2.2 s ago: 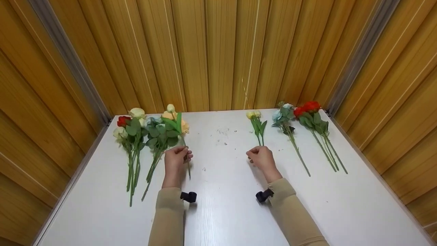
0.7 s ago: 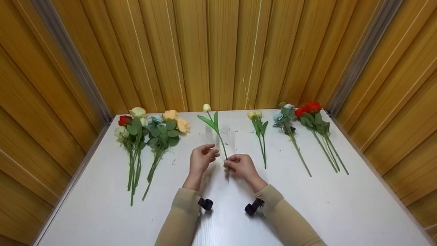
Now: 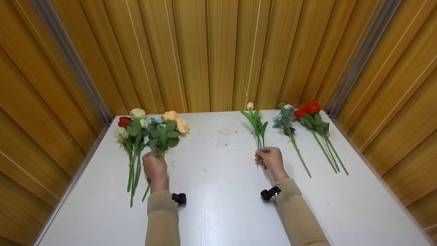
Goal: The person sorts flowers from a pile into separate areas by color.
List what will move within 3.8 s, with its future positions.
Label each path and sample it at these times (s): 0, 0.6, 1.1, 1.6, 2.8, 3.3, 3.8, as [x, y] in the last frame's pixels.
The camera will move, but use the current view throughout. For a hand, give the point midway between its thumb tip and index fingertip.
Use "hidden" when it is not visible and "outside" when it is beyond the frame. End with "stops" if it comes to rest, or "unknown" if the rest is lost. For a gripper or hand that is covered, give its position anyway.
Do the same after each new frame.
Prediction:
peach rose with leaves: [163, 143] [164, 145] [167, 144] [169, 142] [178, 125] [204, 125] [218, 131]
peach rose with leaves: [169, 145] [170, 146] [173, 145] [174, 145] [185, 149] stops
left hand: [163, 156] [165, 161] [174, 157] [174, 157] [186, 146] [211, 148] [225, 153]
right hand: [260, 154] [267, 155] [268, 158] [268, 159] [255, 153] [231, 164] [222, 170]

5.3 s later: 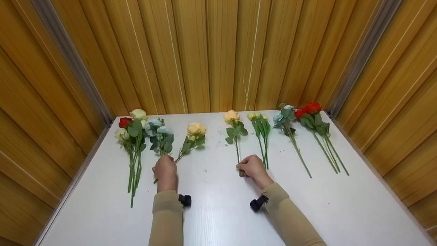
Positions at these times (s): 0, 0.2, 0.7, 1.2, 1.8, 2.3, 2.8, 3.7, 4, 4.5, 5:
peach rose with leaves: [184, 151] [183, 152] [182, 151] [182, 147] [194, 132] [214, 136] [216, 139] [239, 139] stops
left hand: [175, 163] [176, 164] [175, 162] [181, 160] [201, 153] [222, 154] [224, 155] [175, 155] [166, 161] [163, 169] [166, 169]
right hand: [241, 169] [242, 171] [243, 171] [243, 171] [236, 164] [220, 171] [223, 172] [244, 166] stops

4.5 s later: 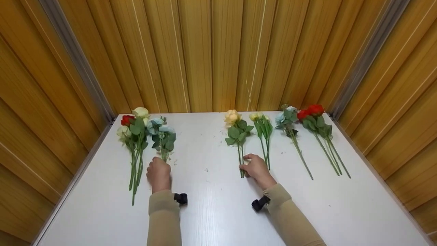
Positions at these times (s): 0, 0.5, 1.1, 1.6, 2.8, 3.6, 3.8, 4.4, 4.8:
light blue flower sprig: [165, 150] [165, 150] [169, 148] [175, 140] [215, 135] [266, 128] [278, 128] [294, 128] [292, 133]
cream white rose: [140, 141] [140, 141] [140, 141] [140, 141] [140, 141] [140, 141] [140, 141] [145, 143] [167, 141]
red rose: [136, 146] [136, 146] [136, 146] [136, 146] [136, 146] [136, 146] [136, 146] [141, 145] [162, 144]
cream white rose: [131, 151] [131, 151] [131, 151] [131, 151] [131, 151] [131, 151] [131, 151] [138, 147] [158, 147]
peach rose with bare stem: hidden hidden [144, 143] [144, 143] [144, 143] [144, 143] [144, 143] [148, 145] [167, 145]
left hand: [165, 168] [167, 168] [174, 163] [183, 154] [224, 154] [160, 151] [144, 155] [145, 163] [166, 165]
right hand: [244, 165] [244, 164] [245, 164] [244, 161] [224, 170] [273, 160] [284, 158] [305, 155] [306, 162]

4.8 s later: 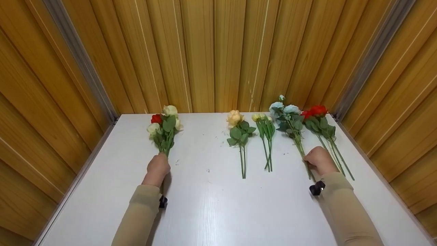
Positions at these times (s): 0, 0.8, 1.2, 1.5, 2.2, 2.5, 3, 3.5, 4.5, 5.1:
cream white rose: [169, 141] [171, 142] [175, 141] [174, 136] [193, 131] [206, 131] [213, 134] [213, 141] [210, 145] [210, 146]
left hand: [167, 166] [174, 160] [176, 159] [178, 156] [198, 150] [215, 154] [218, 159] [195, 156] [172, 164] [169, 160]
right hand: [309, 164] [309, 164] [310, 162] [308, 153] [251, 161] [224, 172] [216, 175] [216, 177] stops

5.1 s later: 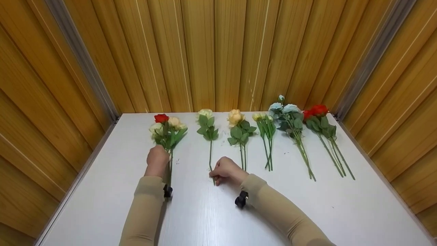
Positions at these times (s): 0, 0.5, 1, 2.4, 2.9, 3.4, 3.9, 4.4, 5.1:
cream tulip: [171, 146] [176, 142] [199, 137] [251, 130] [264, 136] stops
red rose: [166, 143] [166, 143] [166, 143] [166, 143] [166, 143] [166, 146] [167, 145] [171, 138] [205, 138]
left hand: [170, 159] [177, 153] [202, 149] [177, 150] [171, 159] [174, 155] [175, 155] [178, 149] [214, 149]
right hand: [216, 179] [216, 176] [216, 174] [255, 153] [268, 156] [270, 159] [270, 158] [266, 153] [225, 168]

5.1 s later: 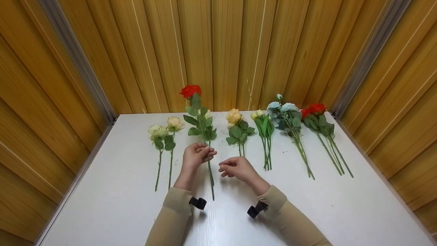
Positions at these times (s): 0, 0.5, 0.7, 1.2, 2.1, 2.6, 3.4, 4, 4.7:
red rose: [204, 138] [211, 139] [215, 136] [242, 116] [325, 125] [323, 139] stops
cream white rose: [160, 153] [160, 153] [160, 153] [160, 153] [160, 153] [160, 153] [156, 151] [152, 148] [177, 137]
left hand: [212, 149] [221, 150] [218, 148] [186, 147] [158, 168] [160, 170] [161, 170] [160, 163] [185, 151]
right hand: [224, 168] [220, 171] [224, 167] [251, 148] [326, 148] [338, 164] [333, 165] [321, 146] [257, 150]

